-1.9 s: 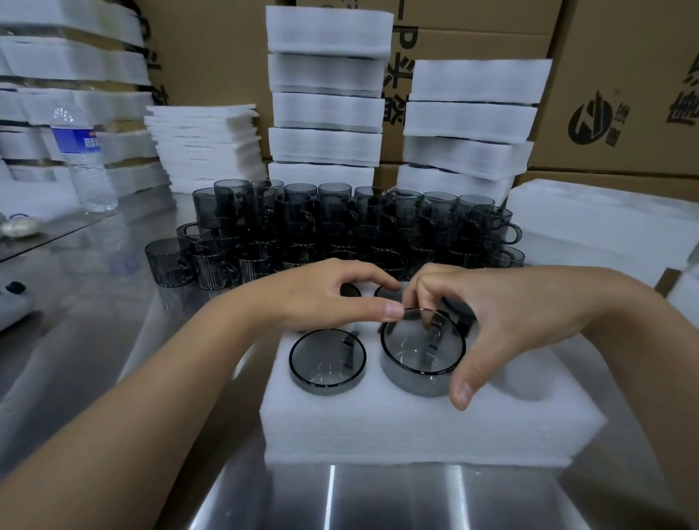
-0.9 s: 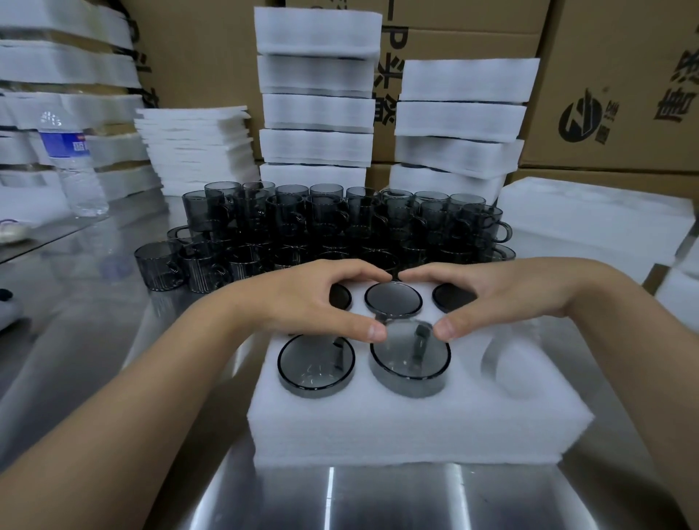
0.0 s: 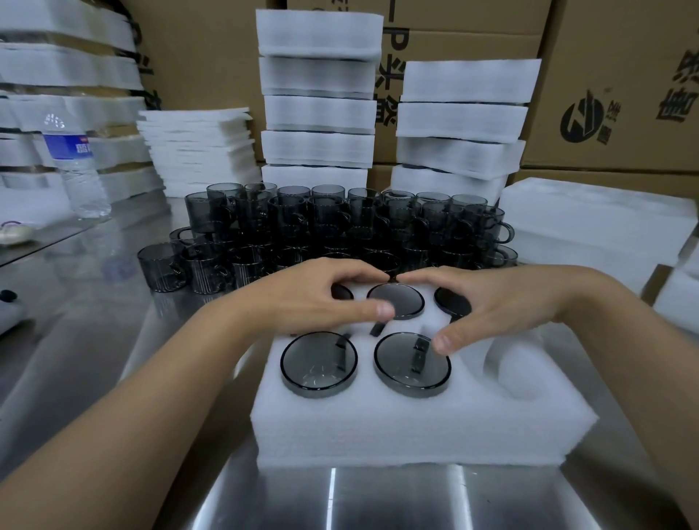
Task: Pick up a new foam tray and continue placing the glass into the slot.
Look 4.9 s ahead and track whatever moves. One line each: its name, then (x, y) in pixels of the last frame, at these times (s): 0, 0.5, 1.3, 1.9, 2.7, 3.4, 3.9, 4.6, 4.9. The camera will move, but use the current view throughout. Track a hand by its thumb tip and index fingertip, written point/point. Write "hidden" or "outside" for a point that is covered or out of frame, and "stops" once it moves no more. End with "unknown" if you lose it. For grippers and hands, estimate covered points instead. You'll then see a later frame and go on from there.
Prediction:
smoky glass mug: hidden hidden hidden (436, 240) (399, 223) (392, 232) (392, 238) (385, 248) (400, 233)
left hand: (397, 316)/(403, 279) (386, 296)/(387, 279) (385, 295)/(389, 284) (384, 295)/(386, 282) (373, 218)/(381, 214) (365, 231)/(369, 208) (364, 222)/(364, 204) (362, 215)/(360, 213) (366, 209)/(368, 214)
right hand: (428, 346)/(387, 280) (410, 264)/(388, 254) (425, 272)/(440, 294) (417, 251)/(436, 219) (379, 251)/(405, 184) (382, 266)/(391, 194) (368, 271)/(386, 200) (388, 280)/(371, 199) (381, 262)/(396, 189)

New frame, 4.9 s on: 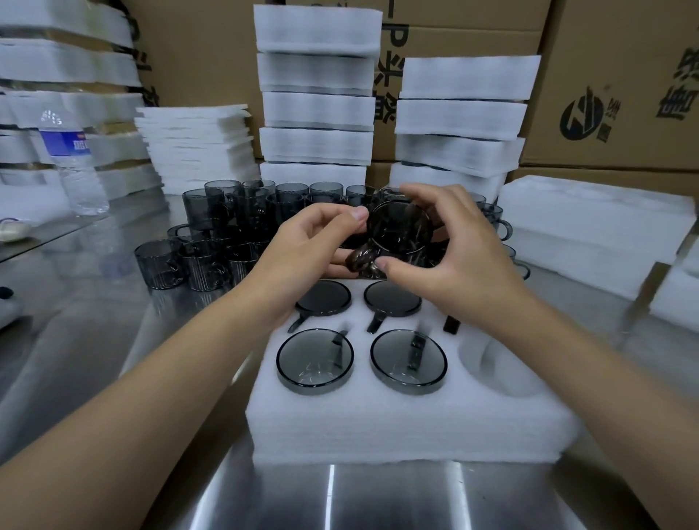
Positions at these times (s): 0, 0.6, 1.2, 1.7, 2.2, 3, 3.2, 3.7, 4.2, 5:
smoky glass mug: (398, 229) (406, 243) (401, 273) (483, 300) (505, 343) (502, 349) (507, 348) (500, 367) (506, 382) (508, 385)
left hand: (363, 205)/(365, 210) (362, 228)/(367, 235) (364, 228)/(374, 226) (367, 240)/(380, 235) (371, 247)/(386, 248) (374, 250)/(388, 252) (375, 249)/(389, 253) (371, 255)/(380, 268) (374, 260)/(385, 272) (410, 287)/(402, 264)
right hand: (378, 258)/(394, 185) (373, 272)/(395, 205) (401, 308)/(364, 236) (494, 309)/(456, 281) (555, 399)/(477, 314) (496, 389)/(482, 338) (437, 229)/(446, 251) (371, 288)/(353, 260) (373, 317)/(360, 278) (364, 321)/(354, 276)

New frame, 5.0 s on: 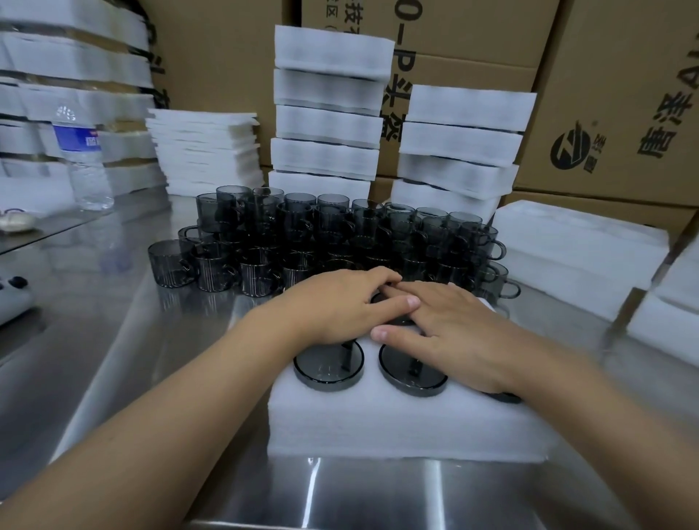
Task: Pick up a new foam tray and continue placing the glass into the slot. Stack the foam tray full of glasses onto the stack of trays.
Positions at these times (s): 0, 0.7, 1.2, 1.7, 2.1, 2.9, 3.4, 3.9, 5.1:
white foam tray: (413, 378) (413, 378) (409, 381) (402, 380) (403, 380) (413, 370) (547, 114) (485, 51) (476, 68)
white foam tray: (581, 243) (581, 243) (581, 243) (581, 243) (581, 243) (581, 243) (581, 243) (581, 243) (628, 162)
smoky glass mug: (412, 369) (412, 369) (412, 369) (412, 369) (412, 369) (416, 364) (544, 103) (490, 30) hidden
smoky glass mug: (502, 390) (482, 354) (482, 354) (482, 354) (482, 354) (505, 359) (668, 82) (532, 32) hidden
left hand: (415, 298)/(406, 277) (419, 299)/(410, 293) (396, 353)/(410, 290) (397, 353)/(407, 284) (398, 361)/(416, 299) (385, 431)/(347, 346) (446, 183)/(491, 109) (426, 43)/(436, 34) (509, 214)/(539, 194)
right hand: (374, 327)/(362, 286) (399, 324)/(388, 300) (416, 409)/(416, 383) (439, 395)/(447, 349) (441, 394)/(440, 350) (488, 409)/(482, 374) (624, 178)/(637, 132) (519, 58)/(536, 37) (605, 243)/(594, 207)

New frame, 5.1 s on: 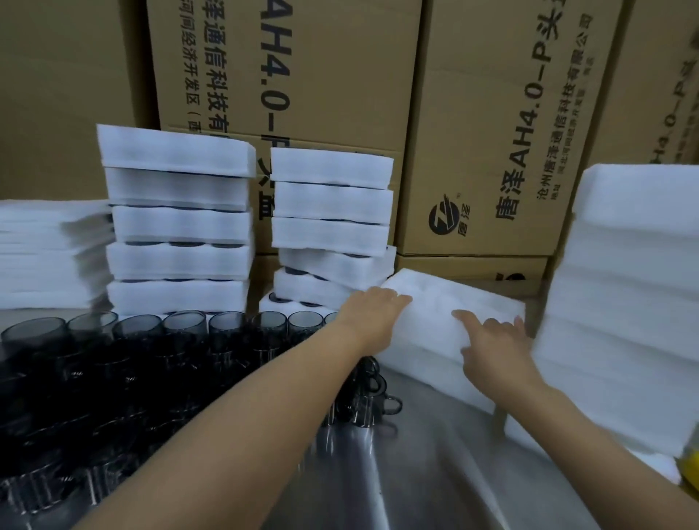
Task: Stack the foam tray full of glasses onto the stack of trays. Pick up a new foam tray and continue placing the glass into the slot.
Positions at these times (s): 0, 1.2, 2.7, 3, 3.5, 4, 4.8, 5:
white foam tray: (448, 319) outside outside stops
left hand: (381, 318)/(407, 292) outside (284, 490)/(297, 452) (236, 416)/(236, 395) (188, 427)/(191, 441) (204, 425)/(177, 458) (242, 419)/(233, 415) (252, 430)/(249, 416)
right hand: (470, 341)/(456, 303) outside (286, 432)/(278, 448) (290, 435)/(283, 447) (290, 438)/(281, 453) (289, 440)/(282, 455) (233, 383)/(236, 405) (244, 400)/(237, 415)

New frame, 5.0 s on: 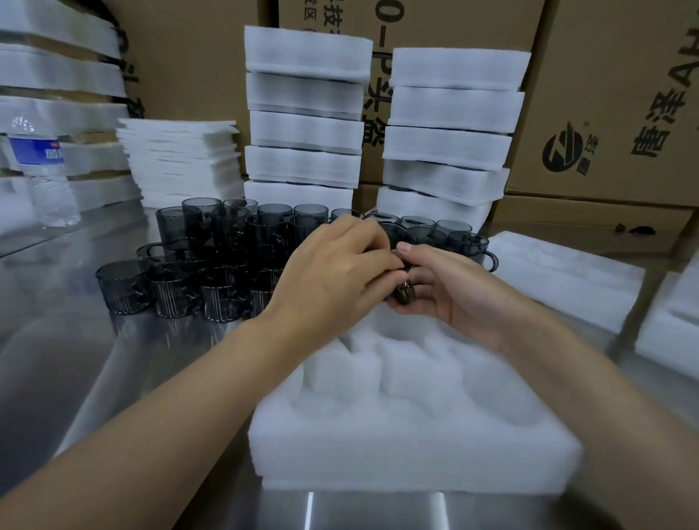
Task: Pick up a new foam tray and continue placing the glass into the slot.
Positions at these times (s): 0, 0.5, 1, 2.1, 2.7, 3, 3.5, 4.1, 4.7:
smoky glass mug: (388, 266) (393, 250) (393, 255) (391, 255) (343, 299) (333, 305) (327, 302) (330, 316) (336, 320)
left hand: (402, 264)/(393, 260) (407, 279)/(386, 219) (411, 287)/(391, 221) (405, 281)/(386, 231) (356, 289)/(346, 276) (351, 293)/(330, 284) (337, 295)/(339, 272) (372, 281)/(367, 267) (403, 341)/(386, 288)
right hand: (389, 246)/(376, 266) (406, 261)/(381, 246) (415, 239)/(384, 240) (387, 278)/(383, 242) (408, 238)/(376, 255) (405, 242)/(375, 257) (400, 248)/(373, 261) (388, 248)/(373, 263) (443, 234)/(437, 236)

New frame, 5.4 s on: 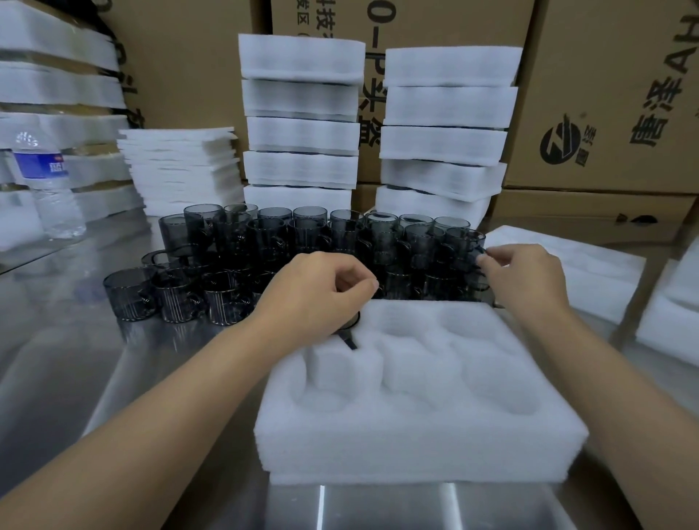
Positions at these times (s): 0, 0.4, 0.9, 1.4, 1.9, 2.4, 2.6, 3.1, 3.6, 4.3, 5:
smoky glass mug: (461, 248) (488, 246) (385, 250) (378, 250) (381, 245) (388, 252) (390, 255) (399, 272) (404, 304) (399, 311) (402, 319)
left hand: (373, 280)/(378, 288) (374, 282)/(382, 290) (377, 279)/(375, 257) (379, 267)/(365, 237) (376, 265)/(362, 228) (382, 275)/(365, 235) (383, 278)/(370, 239) (384, 268)/(380, 255) (384, 269)/(369, 306) (389, 285)/(377, 305) (381, 305)/(380, 303)
right hand: (485, 252)/(485, 264) (487, 228)/(483, 248) (410, 238)/(404, 250) (397, 284)/(401, 288) (397, 288)/(400, 282) (384, 283)/(391, 214) (384, 290)/(383, 216) (395, 273)/(392, 252) (413, 306)/(396, 283) (393, 322)/(389, 300) (395, 291)/(407, 318)

